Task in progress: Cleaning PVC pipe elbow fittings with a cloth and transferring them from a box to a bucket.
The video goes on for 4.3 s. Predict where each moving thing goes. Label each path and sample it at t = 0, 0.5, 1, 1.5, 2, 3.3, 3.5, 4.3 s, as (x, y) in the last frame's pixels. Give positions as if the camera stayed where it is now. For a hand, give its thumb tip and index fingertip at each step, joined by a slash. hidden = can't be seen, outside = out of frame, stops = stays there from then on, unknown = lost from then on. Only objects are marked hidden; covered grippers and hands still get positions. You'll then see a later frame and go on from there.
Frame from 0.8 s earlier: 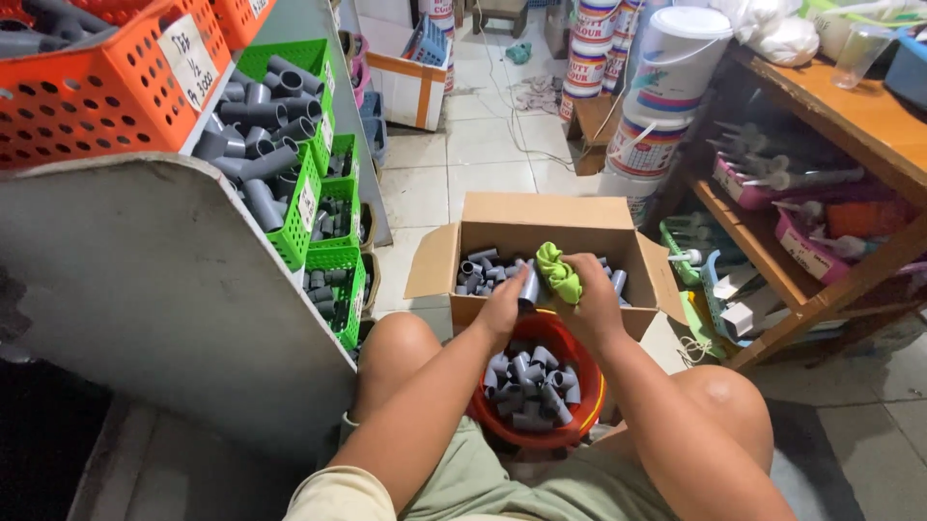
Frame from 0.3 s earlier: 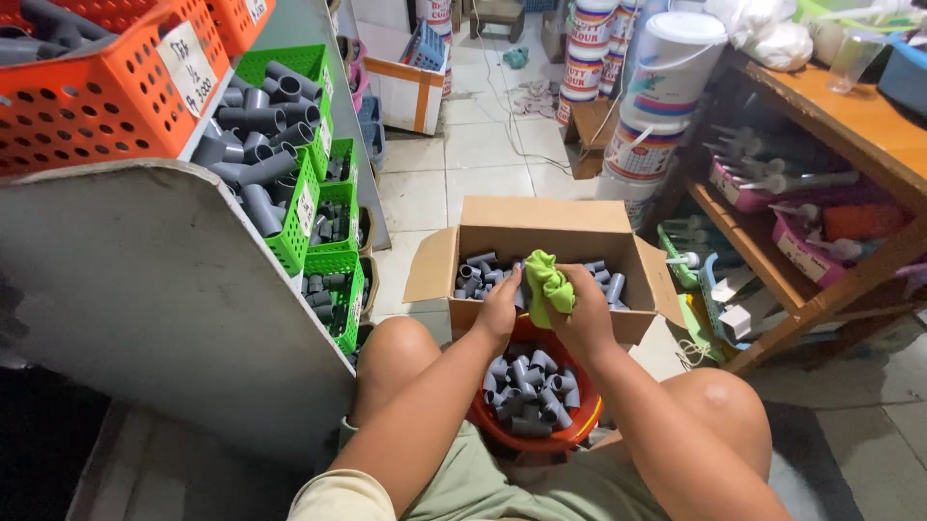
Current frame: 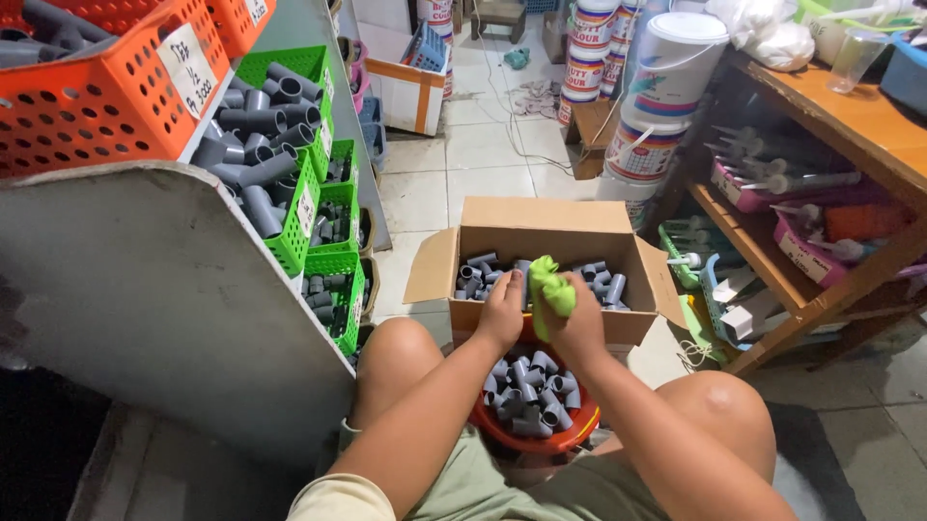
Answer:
left hand: (517, 269)/(524, 270) (530, 277)/(537, 267) (530, 276)/(541, 271) (527, 279)/(531, 269) (528, 285)/(530, 274) (526, 288)/(533, 260) (528, 295)/(536, 264) (527, 299)/(534, 261)
right hand: (540, 290)/(548, 279) (532, 308)/(536, 284) (541, 300)/(548, 275) stops

